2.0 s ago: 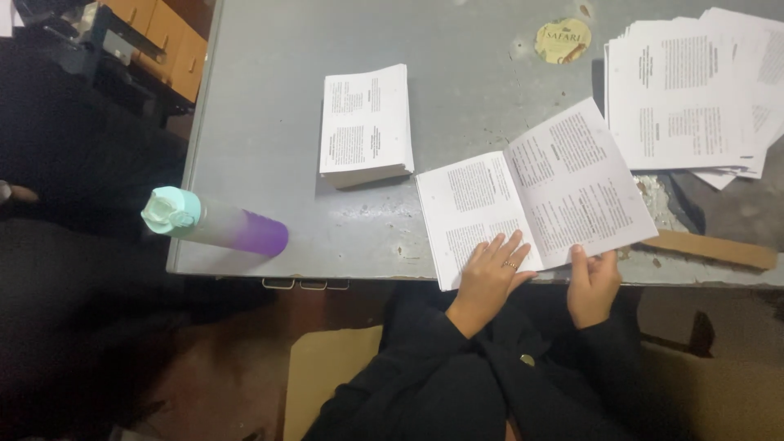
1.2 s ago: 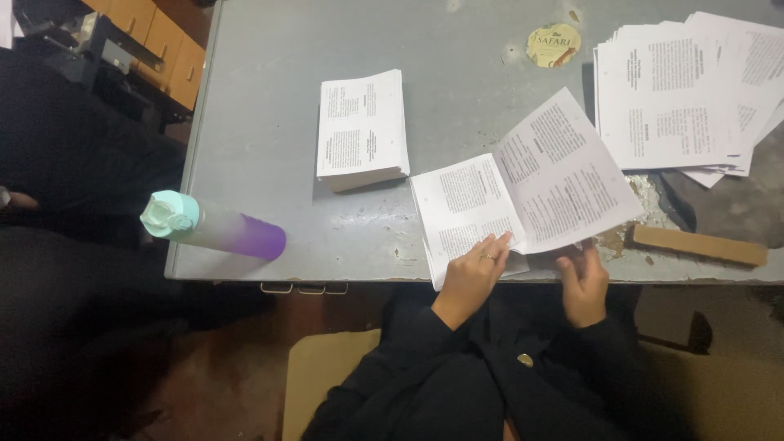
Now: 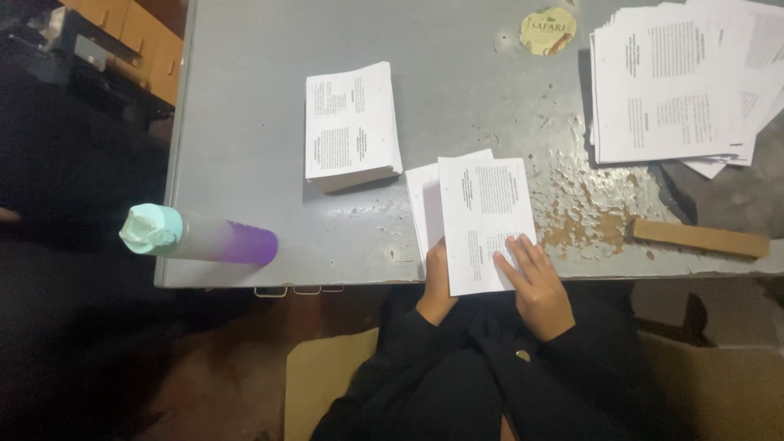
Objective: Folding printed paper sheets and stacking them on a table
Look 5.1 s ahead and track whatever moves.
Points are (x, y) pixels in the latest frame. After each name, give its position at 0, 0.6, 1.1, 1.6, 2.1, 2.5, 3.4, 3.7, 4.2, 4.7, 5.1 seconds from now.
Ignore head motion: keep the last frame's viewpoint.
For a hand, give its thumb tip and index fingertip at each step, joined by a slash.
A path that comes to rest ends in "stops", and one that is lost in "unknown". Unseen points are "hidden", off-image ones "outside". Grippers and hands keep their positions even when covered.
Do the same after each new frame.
folded printed paper sheet: (486, 225) (533, 208) (510, 213) (496, 231) (548, 223) (509, 232) (495, 240) (502, 246) (500, 242) (498, 256) (498, 263)
left hand: (478, 250)/(466, 250) (525, 239)/(533, 211) (516, 249)/(516, 216) (448, 238)/(430, 210) (458, 241)/(426, 213) (461, 239)/(441, 219) (455, 240)/(445, 228) (449, 246)/(435, 240) (459, 255)/(445, 252) (455, 260)/(443, 255) (456, 264)/(432, 268)
right hand: (514, 272)/(495, 255) (580, 250)/(590, 251) (541, 259)/(520, 237) (544, 261)/(534, 237) (571, 272)/(614, 238) (556, 276)/(573, 246) (535, 283)/(568, 233) (542, 265)/(562, 238) (544, 265)/(555, 244) (559, 279)/(565, 267) (568, 284)/(569, 278)

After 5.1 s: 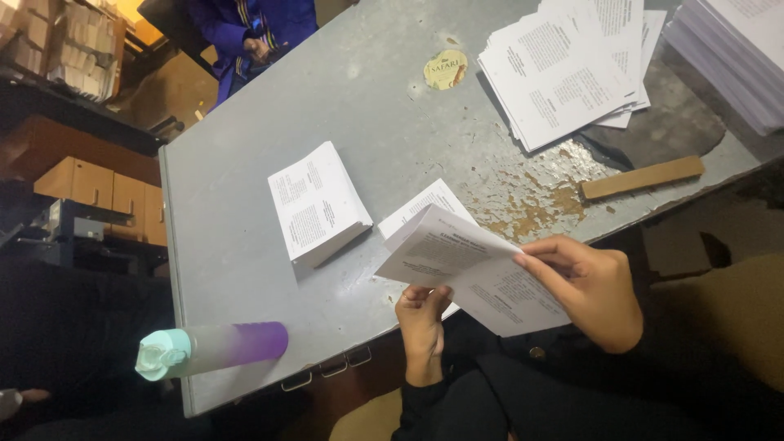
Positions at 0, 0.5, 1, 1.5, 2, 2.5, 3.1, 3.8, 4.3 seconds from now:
folded printed paper sheet: (472, 269) (471, 279) (466, 282) (467, 282) (466, 274) (468, 271) (464, 220) stops
left hand: (446, 287)/(426, 299) (442, 288)/(426, 299) (444, 294)/(432, 300) (443, 295)/(427, 302) (438, 295)/(427, 301) (439, 293)/(429, 295) (428, 234)/(418, 227) (421, 232)/(417, 228) (423, 231)/(403, 227)
right hand: (521, 261)/(521, 255) (524, 278)/(523, 275) (524, 283)/(523, 278) (532, 274)/(529, 270) (527, 264)/(524, 260) (530, 260)/(529, 256) (505, 203)/(505, 198) stops

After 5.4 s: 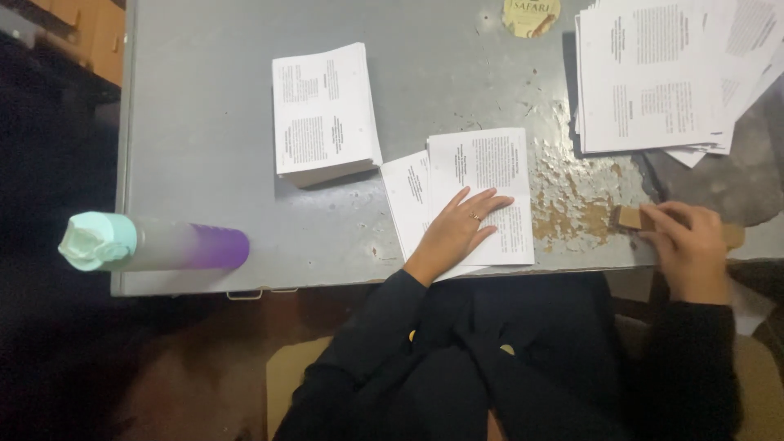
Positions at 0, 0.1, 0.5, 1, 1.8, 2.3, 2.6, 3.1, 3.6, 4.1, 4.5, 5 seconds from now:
folded printed paper sheet: (481, 197) (483, 196) (482, 199) (481, 198) (484, 203) (486, 211) (482, 205) (486, 207) (604, 203) (652, 65) stops
folded printed paper sheet: (414, 206) (414, 206) (414, 206) (414, 206) (414, 206) (414, 206) (414, 206) (414, 206) (414, 206) (414, 206) (423, 238) (427, 228)
wooden folding stick: (680, 227) (642, 222) (567, 159) (585, 258) (565, 193) (566, 154) (590, 249) (673, 272) stops
left hand: (498, 228)/(511, 200) (498, 227)/(507, 199) (499, 232)/(506, 200) (498, 230)/(504, 196) (504, 253)/(508, 206) (502, 256)/(509, 211) (502, 250)/(499, 208) (419, 190)/(426, 179) (411, 191)/(420, 178) (426, 191)/(434, 186) (382, 235)/(385, 229) (394, 275)/(398, 267)
right hand: (644, 231)/(644, 207) (616, 227)/(613, 204) (545, 154)/(525, 146) (570, 263)/(538, 257) (537, 188)/(507, 172) (525, 147)/(506, 133) (554, 251)/(528, 242) (491, 287)/(481, 240) (709, 277)/(696, 244) (670, 147)/(674, 140) (511, 263)/(505, 246) (470, 285)/(464, 269)

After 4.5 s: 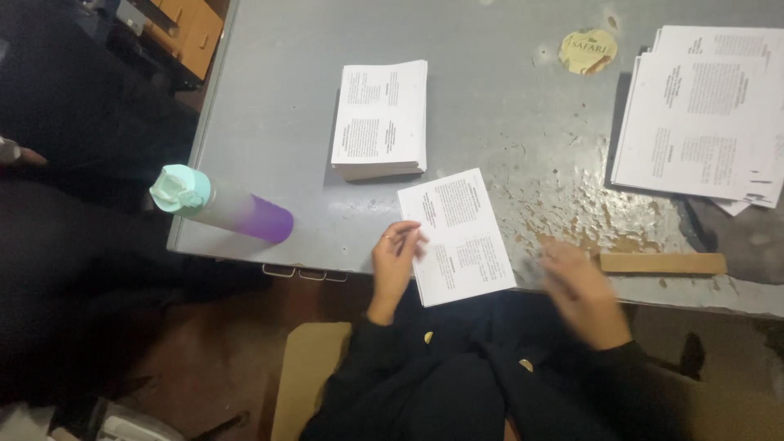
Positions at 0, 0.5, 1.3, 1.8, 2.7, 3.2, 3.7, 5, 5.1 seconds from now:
folded printed paper sheet: (456, 238) (463, 232) (492, 222) (541, 199) (542, 203) (544, 217) (499, 240) (496, 256) (497, 258)
left hand: (416, 233)/(420, 228) (420, 276)/(424, 270) (478, 280)/(467, 282) (534, 259)/(542, 232) (545, 185)/(544, 149) (568, 257)/(561, 195) (434, 257)/(440, 253) (457, 257)/(447, 248) (456, 258)/(448, 250)
right hand: (537, 278)/(533, 260) (493, 294)/(489, 277) (538, 275)/(538, 274) (587, 264)/(592, 275) (631, 253)/(628, 248) (618, 261)/(631, 273) (559, 276)/(541, 254) (545, 289)/(574, 252) (530, 286)/(572, 243)

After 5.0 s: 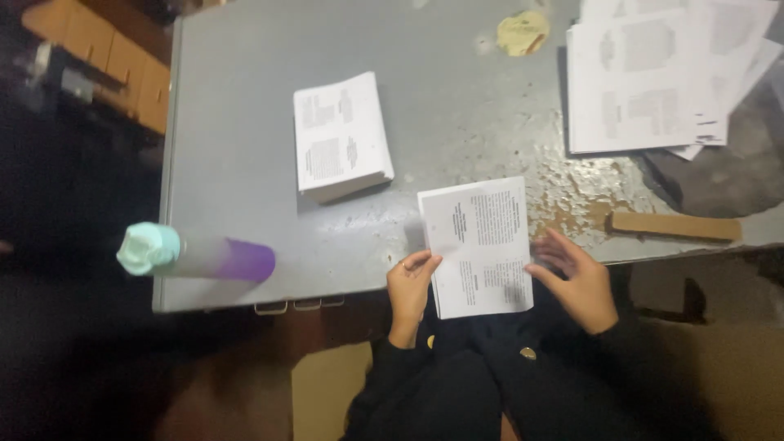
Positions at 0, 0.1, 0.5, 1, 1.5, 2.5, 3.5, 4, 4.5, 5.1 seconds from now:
folded printed paper sheet: (478, 249) (480, 250) (489, 255) (479, 261) (473, 260) (477, 267) (477, 204) stops
left hand: (439, 258)/(429, 251) (439, 259)/(430, 253) (435, 266)/(427, 262) (427, 273)/(419, 277) (423, 272)/(416, 277) (426, 272)/(418, 272) (436, 213)/(427, 203) (433, 209)/(430, 205) (434, 208)/(429, 204) (434, 207)/(417, 192)
right hand: (526, 271)/(546, 229) (512, 271)/(543, 221) (529, 268)/(531, 254) (541, 275)/(546, 259) (546, 275)/(548, 275) (547, 286)/(546, 288) (524, 200)/(526, 188) stops

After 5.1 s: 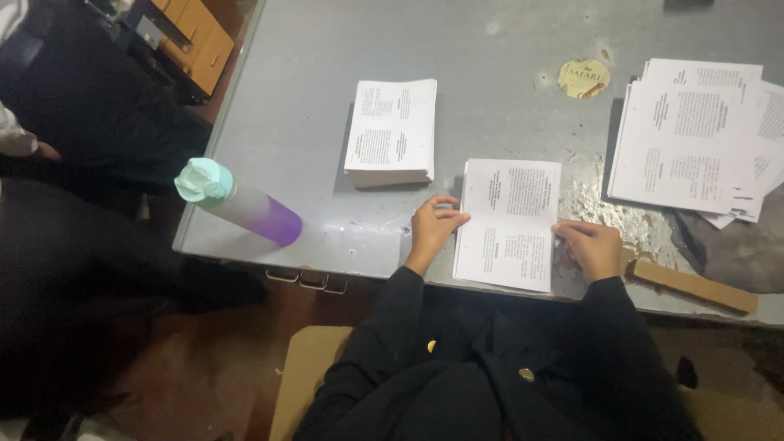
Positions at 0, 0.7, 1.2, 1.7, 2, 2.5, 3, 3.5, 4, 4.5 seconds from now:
wooden folding stick: (695, 285) (695, 285) (694, 297) (580, 235) (573, 202) (587, 293) (583, 301) (572, 189) (579, 257) (642, 271)
left hand: (469, 218)/(455, 201) (496, 247)/(531, 234) (509, 253)/(530, 233) (510, 255)/(521, 230) (508, 254)/(520, 231) (508, 256)/(521, 231) (512, 263)/(519, 229) (512, 265)/(520, 233) (512, 262)/(518, 229) (458, 210)/(463, 205)
right hand: (555, 228)/(561, 222) (544, 228)/(548, 223) (639, 303)/(647, 269) (546, 236)/(537, 224) (538, 195)/(535, 184) (560, 297)/(537, 281) (552, 309)/(532, 297) (537, 176)/(532, 166) (551, 252)/(537, 237) (497, 302)/(492, 260)

